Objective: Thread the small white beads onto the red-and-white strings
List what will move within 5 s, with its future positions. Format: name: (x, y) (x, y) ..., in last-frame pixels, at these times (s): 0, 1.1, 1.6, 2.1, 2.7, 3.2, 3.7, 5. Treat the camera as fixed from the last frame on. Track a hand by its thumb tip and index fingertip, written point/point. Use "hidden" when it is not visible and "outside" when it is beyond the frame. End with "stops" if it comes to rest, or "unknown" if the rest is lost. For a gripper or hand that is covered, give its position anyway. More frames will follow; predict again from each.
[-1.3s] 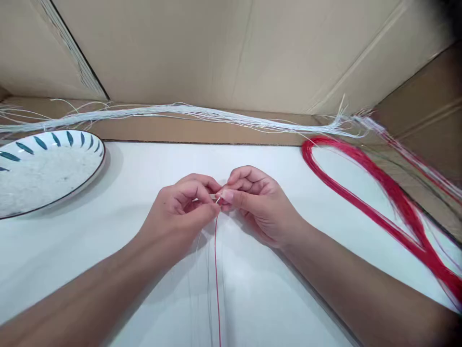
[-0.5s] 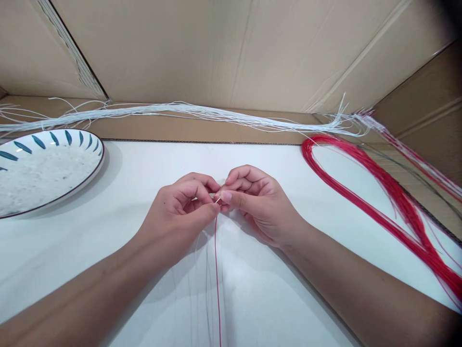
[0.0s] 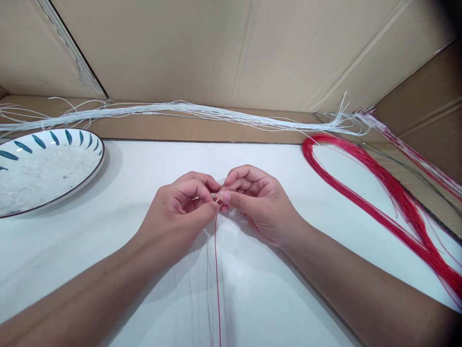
red-and-white strings: (216, 262) (215, 262) (217, 262) (227, 260) (220, 260) (224, 259) (213, 253) (204, 254)
left hand: (217, 204)/(214, 215) (218, 196)/(218, 209) (218, 199)/(219, 212) (233, 200)/(235, 214) (226, 195)/(228, 213) (229, 193)/(228, 195) (221, 190)/(223, 199) (224, 193)/(221, 208)
right hand: (219, 196)/(228, 185) (217, 193)/(230, 188) (213, 200)/(230, 191) (223, 183)/(238, 177) (224, 186)/(228, 172) (227, 184)/(232, 170) (221, 184)/(226, 169) (247, 178)/(247, 180)

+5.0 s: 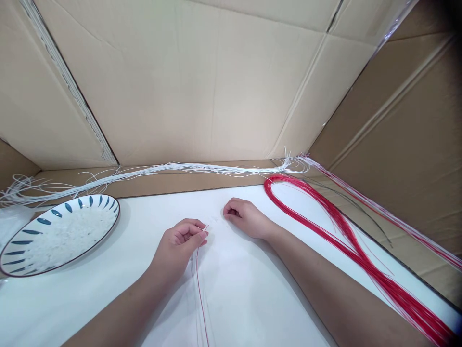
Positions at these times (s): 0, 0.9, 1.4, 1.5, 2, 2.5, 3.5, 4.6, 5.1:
right hand: (227, 217)/(226, 218) (208, 223)/(206, 223) (207, 225)/(208, 226) (207, 224)/(208, 226) (206, 226)/(207, 226) (205, 231)/(205, 228) (205, 233)/(204, 231) (206, 234)/(211, 225) (206, 225)/(214, 221)

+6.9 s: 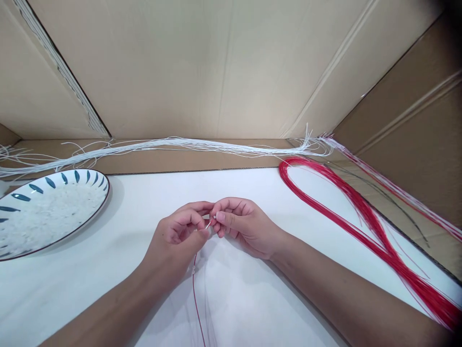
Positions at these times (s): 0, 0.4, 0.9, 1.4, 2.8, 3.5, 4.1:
red-and-white strings: (193, 276) (195, 281) (195, 283) (195, 283) (195, 284) (200, 284) (200, 284)

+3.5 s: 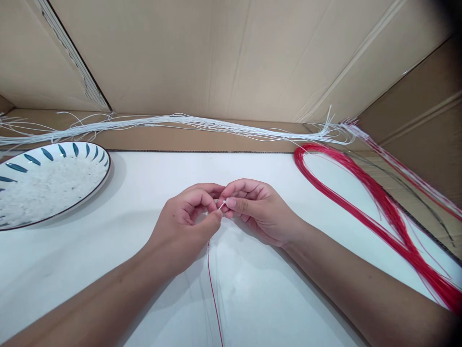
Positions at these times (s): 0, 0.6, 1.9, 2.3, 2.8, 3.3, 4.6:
red-and-white strings: (209, 268) (209, 268) (210, 266) (223, 262) (214, 260) (214, 262) (208, 265)
left hand: (224, 211)/(218, 222) (224, 209)/(218, 222) (229, 207)/(222, 220) (231, 210)/(228, 206) (229, 203)/(224, 218) (228, 204)/(221, 219) (224, 209)/(221, 223)
right hand: (225, 202)/(227, 198) (223, 203)/(225, 198) (225, 202)/(224, 189) (226, 199)/(226, 188) (242, 174)/(243, 170) (238, 185)/(232, 185) (228, 199)/(227, 198)

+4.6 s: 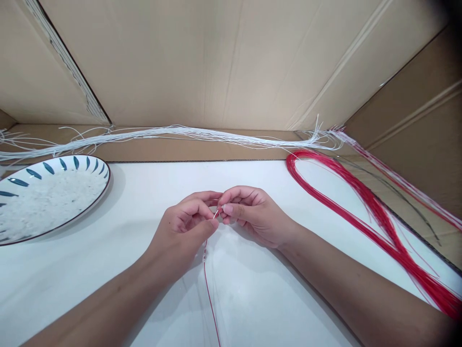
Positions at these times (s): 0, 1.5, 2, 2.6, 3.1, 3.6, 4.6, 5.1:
red-and-white strings: (205, 272) (206, 275) (207, 275) (206, 278) (209, 276) (215, 270) (210, 268) (206, 273)
small white bead: (222, 208) (219, 212) (220, 212) (217, 221) hidden hidden hidden hidden
small white bead: hidden hidden hidden hidden hidden hidden (233, 196) (223, 208)
left hand: (220, 217)/(217, 231) (221, 218)/(217, 233) (222, 218)/(216, 233) (222, 220)/(217, 237) (225, 212)/(217, 229) (223, 215)/(225, 223) (221, 213)/(216, 231) (220, 217)/(216, 235)
right hand: (222, 208)/(222, 206) (219, 213)/(219, 211) (218, 213)/(220, 211) (217, 218)/(218, 210) (217, 214)/(224, 220) (221, 206)/(224, 212) (230, 198)/(234, 201) (226, 208)/(224, 205)

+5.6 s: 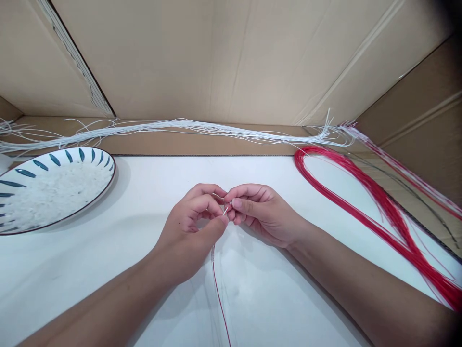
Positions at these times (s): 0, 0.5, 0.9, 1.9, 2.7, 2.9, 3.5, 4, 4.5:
left hand: (225, 214)/(223, 230) (226, 213)/(224, 230) (225, 213)/(223, 229) (223, 214)/(226, 228) (225, 215)/(228, 229) (226, 215)/(229, 230) (228, 214)/(228, 228) (230, 218)/(232, 213) (227, 207)/(223, 223)
right hand: (232, 202)/(229, 201) (232, 203)/(227, 203) (228, 204)/(224, 205) (228, 209)/(229, 205) (229, 208)/(228, 206) (229, 208)/(227, 206) (229, 213)/(226, 195) (231, 204)/(236, 193) (242, 182)/(241, 184)

